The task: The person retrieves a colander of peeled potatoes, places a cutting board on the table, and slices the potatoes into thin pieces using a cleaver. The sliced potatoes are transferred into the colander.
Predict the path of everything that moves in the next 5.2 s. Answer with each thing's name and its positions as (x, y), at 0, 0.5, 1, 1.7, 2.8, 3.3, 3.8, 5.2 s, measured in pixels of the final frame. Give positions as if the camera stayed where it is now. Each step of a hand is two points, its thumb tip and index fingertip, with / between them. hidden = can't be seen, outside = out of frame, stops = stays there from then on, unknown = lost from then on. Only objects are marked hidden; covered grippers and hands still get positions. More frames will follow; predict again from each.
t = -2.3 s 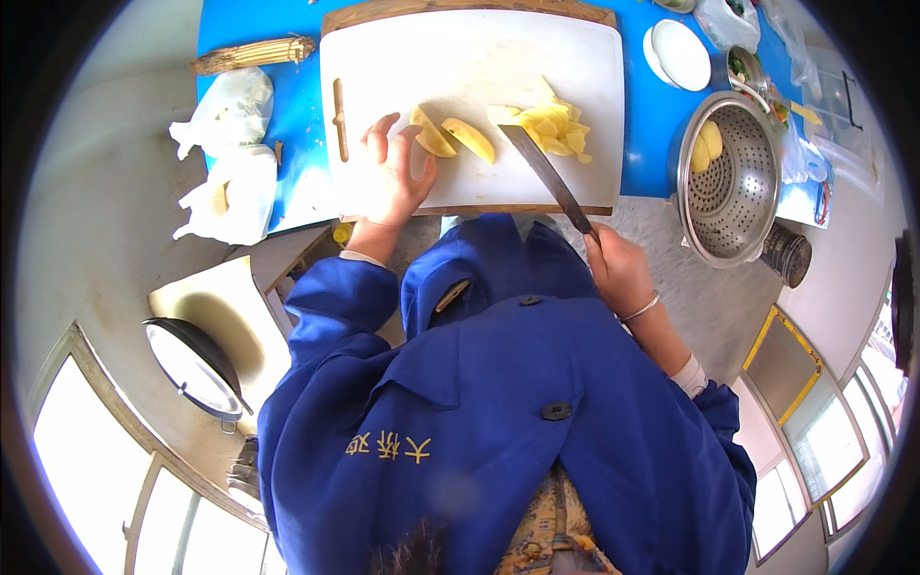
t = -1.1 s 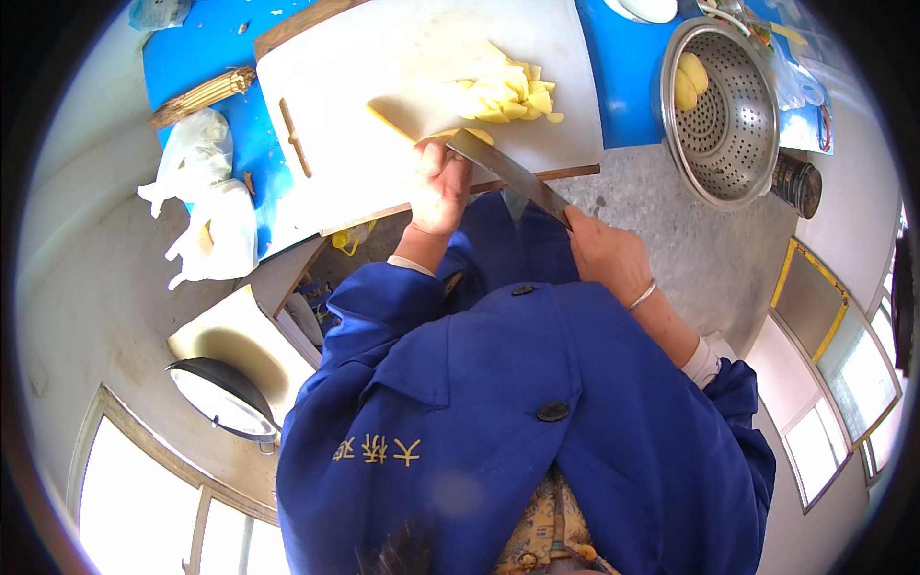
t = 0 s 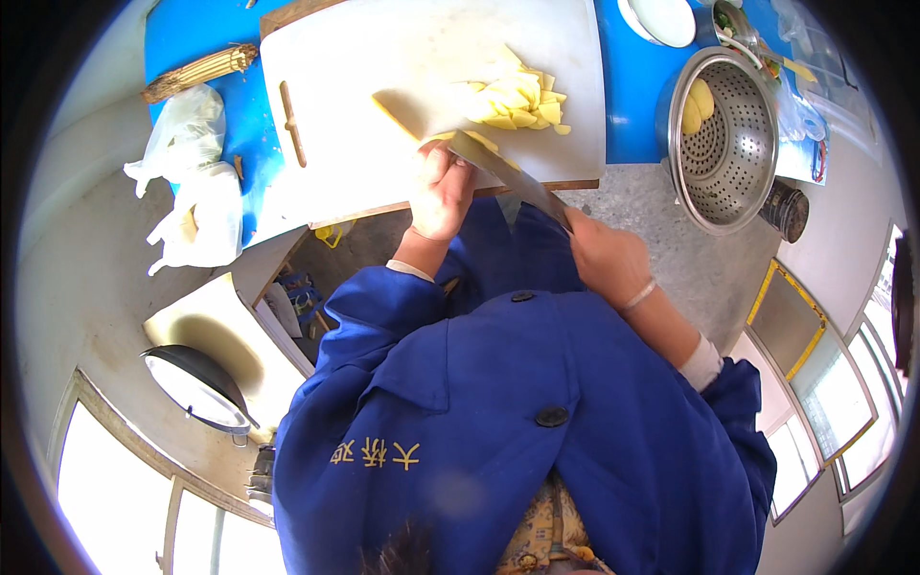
cleaver with wooden handle: (520, 183) (495, 160) (481, 146) (501, 166) (506, 168) (502, 155) (495, 142) (500, 163)
right hand: (570, 226)/(564, 209) (552, 207)/(547, 192) (541, 193)/(543, 188) (552, 206)/(554, 197) (561, 217)/(570, 213) (557, 205)/(562, 202) (542, 187)/(552, 187) (551, 213)/(564, 214)

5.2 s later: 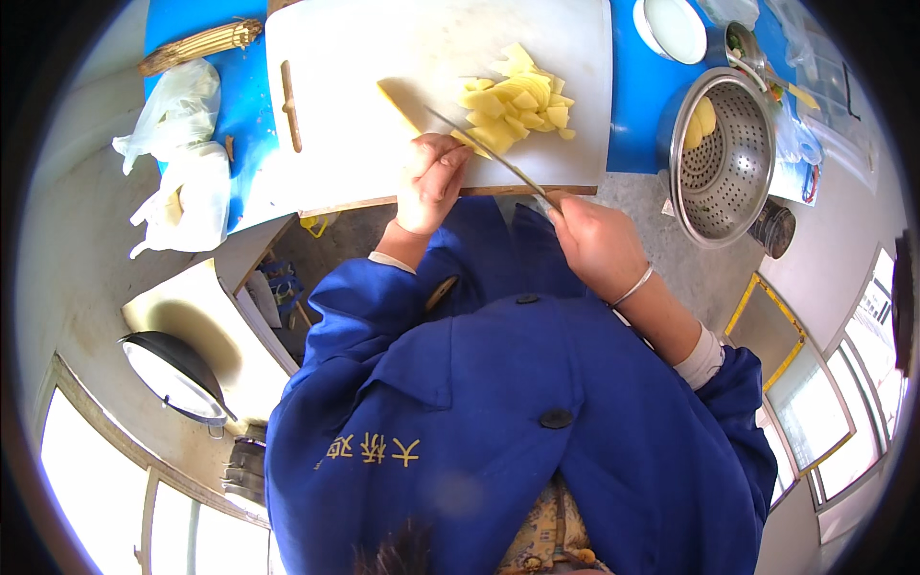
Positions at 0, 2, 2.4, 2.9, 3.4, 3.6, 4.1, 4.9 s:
cleaver with wooden handle: (503, 162) (481, 124) (494, 140) (493, 157) (508, 161) (498, 156) (512, 166) (484, 169)
peeled potato wedge: (401, 105) (401, 105) (401, 105) (401, 105) (401, 105) (401, 105) (389, 124) (425, 138)
left hand: (461, 159)/(469, 149) (460, 161)/(467, 150) (362, 107)/(352, 87) (507, 116)/(490, 32) (507, 114)/(498, 25) (505, 97)/(492, 17) (364, 139)/(370, 103) (430, 160)/(436, 144)
right hand: (551, 217)/(563, 219) (518, 177)/(534, 183) (544, 184)/(550, 181) (568, 180)/(559, 159) (570, 187)/(577, 190) (565, 189)/(570, 188) (546, 213)/(553, 205) (532, 232)/(526, 206)

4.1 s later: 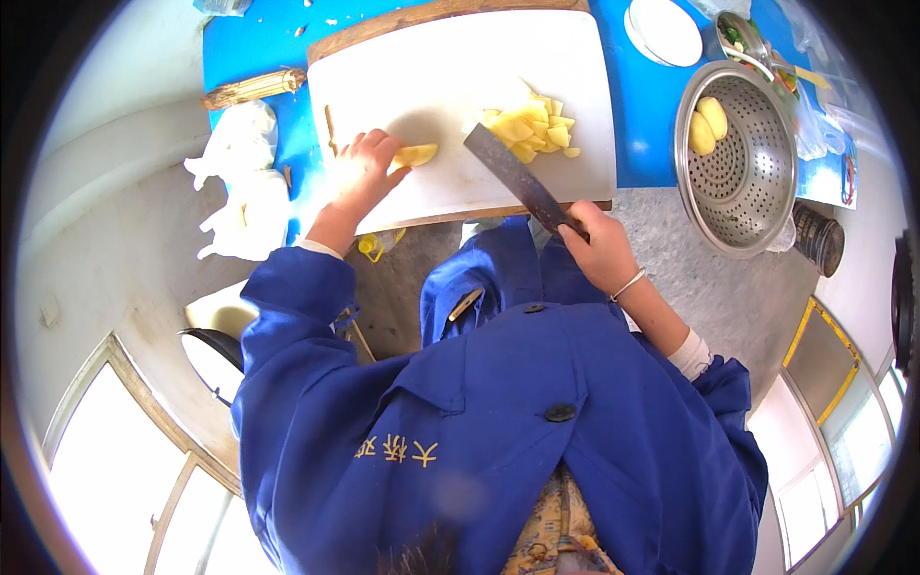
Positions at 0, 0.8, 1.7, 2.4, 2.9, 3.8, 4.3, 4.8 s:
cleaver with wooden handle: (526, 187) (499, 191) (497, 202) (481, 178) (486, 178) (482, 178) (494, 163) (493, 196)
peeled potato wedge: (411, 155) (437, 165) (446, 164) (436, 164) stops
left hand: (401, 170)/(403, 139) (455, 186)/(457, 171) (458, 186)/(461, 173) (459, 185)/(459, 175) (459, 184)/(457, 174) (456, 184)/(455, 177) (446, 185)/(448, 172) (450, 186)/(454, 179)
right hand: (560, 229)/(568, 222) (545, 247)/(538, 223) (549, 251)/(542, 230) (531, 221)/(525, 203) (533, 223)/(531, 211) (530, 221)/(528, 208) (534, 208)/(544, 209) (547, 239)/(546, 224)

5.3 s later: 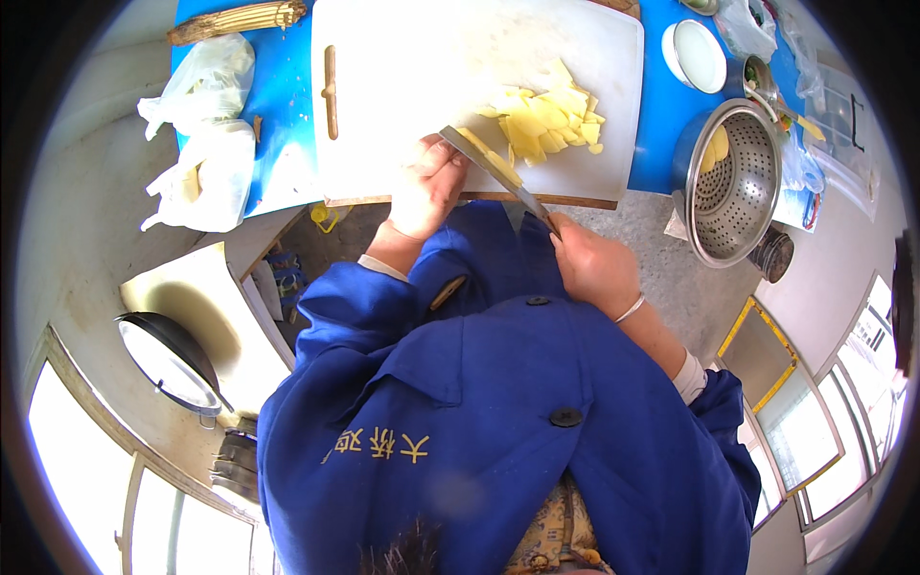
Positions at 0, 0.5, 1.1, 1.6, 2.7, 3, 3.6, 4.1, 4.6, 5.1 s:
cleaver with wooden handle: (506, 180) (493, 182) (506, 171) (487, 152) (478, 145) (497, 161) (496, 167) (500, 158) (494, 138) (502, 158)
right hand: (554, 240)/(553, 218) (535, 243)/(536, 222) (545, 234)/(547, 217) (525, 208)/(529, 198) (522, 199)/(530, 201) (547, 221)/(559, 223) (548, 224)/(559, 222) (551, 213)/(562, 214) (532, 190)/(549, 196) (553, 209)/(566, 208)

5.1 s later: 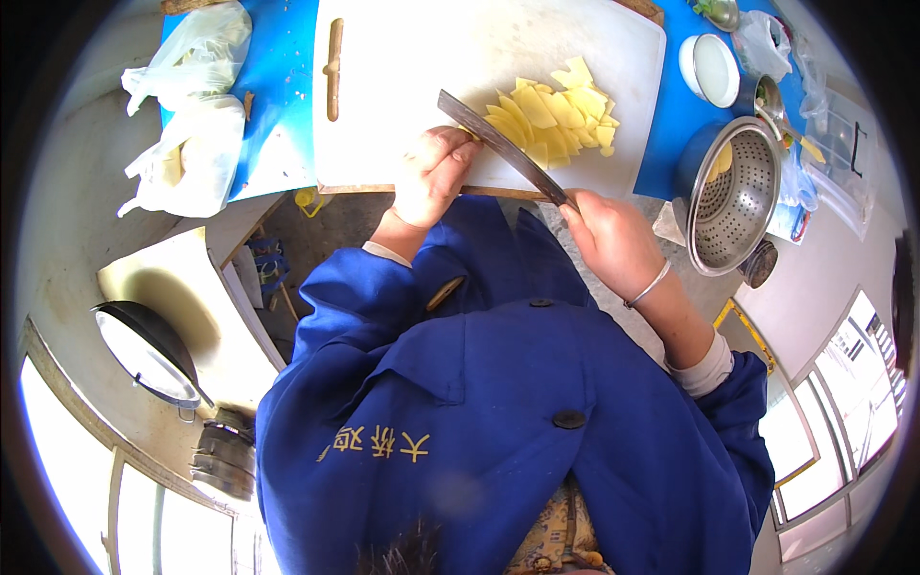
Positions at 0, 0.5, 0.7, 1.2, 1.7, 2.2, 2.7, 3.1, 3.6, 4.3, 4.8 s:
cleaver with wooden handle: (515, 154) (524, 114) (495, 159) (534, 168) (648, 211) (737, 313) (729, 305) (725, 256) (592, 153) (625, 157) (588, 130)
pile of potato slices: (556, 116) (556, 116) (556, 116) (573, 110) (550, 101) (550, 101) (550, 101) (550, 101) (550, 101) (558, 109) (559, 93)
whole peeled potato: (724, 157) (724, 157) (724, 157) (724, 157) (724, 157) (719, 152) (713, 152) (750, 63) (407, 116) (430, 108) (430, 108)
left hand: (468, 162)/(479, 142) (452, 150)/(459, 136) (356, 108)/(343, 92) (526, 150)/(537, 58) (578, 67)/(571, 62) (692, 161)/(702, 161) (705, 141)/(718, 147) (732, 79)/(746, 51) (393, 136)/(402, 94) (548, 139)/(516, 74) (598, 133)/(580, 73)
right hand: (564, 212)/(576, 211) (553, 184)/(565, 193) (544, 202)/(551, 199) (594, 209)/(589, 186) (648, 271)/(649, 275) (715, 335)/(712, 334) (708, 330)/(703, 329) (703, 299)/(699, 308) (618, 207)/(625, 222) (628, 196)/(625, 206) (583, 168)/(584, 179)

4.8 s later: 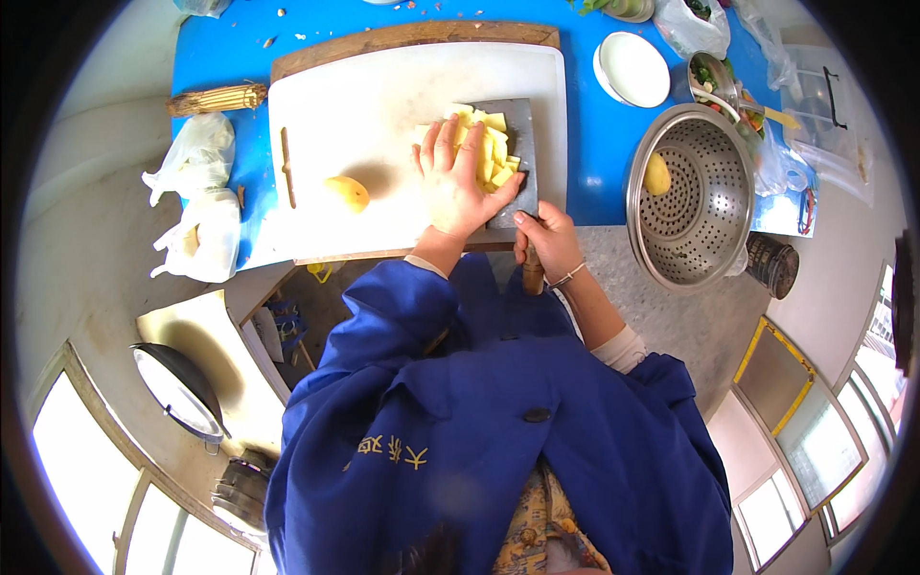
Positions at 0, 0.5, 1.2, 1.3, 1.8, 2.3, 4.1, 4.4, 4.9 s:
cleaver with wooden handle: (513, 175) (528, 161) (712, 247) (710, 246) (713, 266) (718, 275) (636, 198) (707, 253) (703, 260)
pile of potato slices: (474, 148) (512, 128) (690, 209) (692, 210) (692, 208) (706, 203) (686, 192) stops
left hand: (518, 176)/(481, 125) (548, 170)/(534, 117) (672, 184)/(683, 171) (664, 186)/(688, 178) (672, 209)/(707, 210) (672, 240)/(703, 245) (421, 184)/(421, 175) (517, 181)/(522, 174) (417, 188)/(415, 176)
right hand: (516, 213)/(519, 224) (529, 216)/(531, 225) (693, 280)/(692, 273) (693, 280)/(692, 272) (701, 295)/(694, 302) (707, 308)/(700, 313) (650, 265)/(642, 278) (698, 309)/(691, 311) (695, 312)/(686, 314)

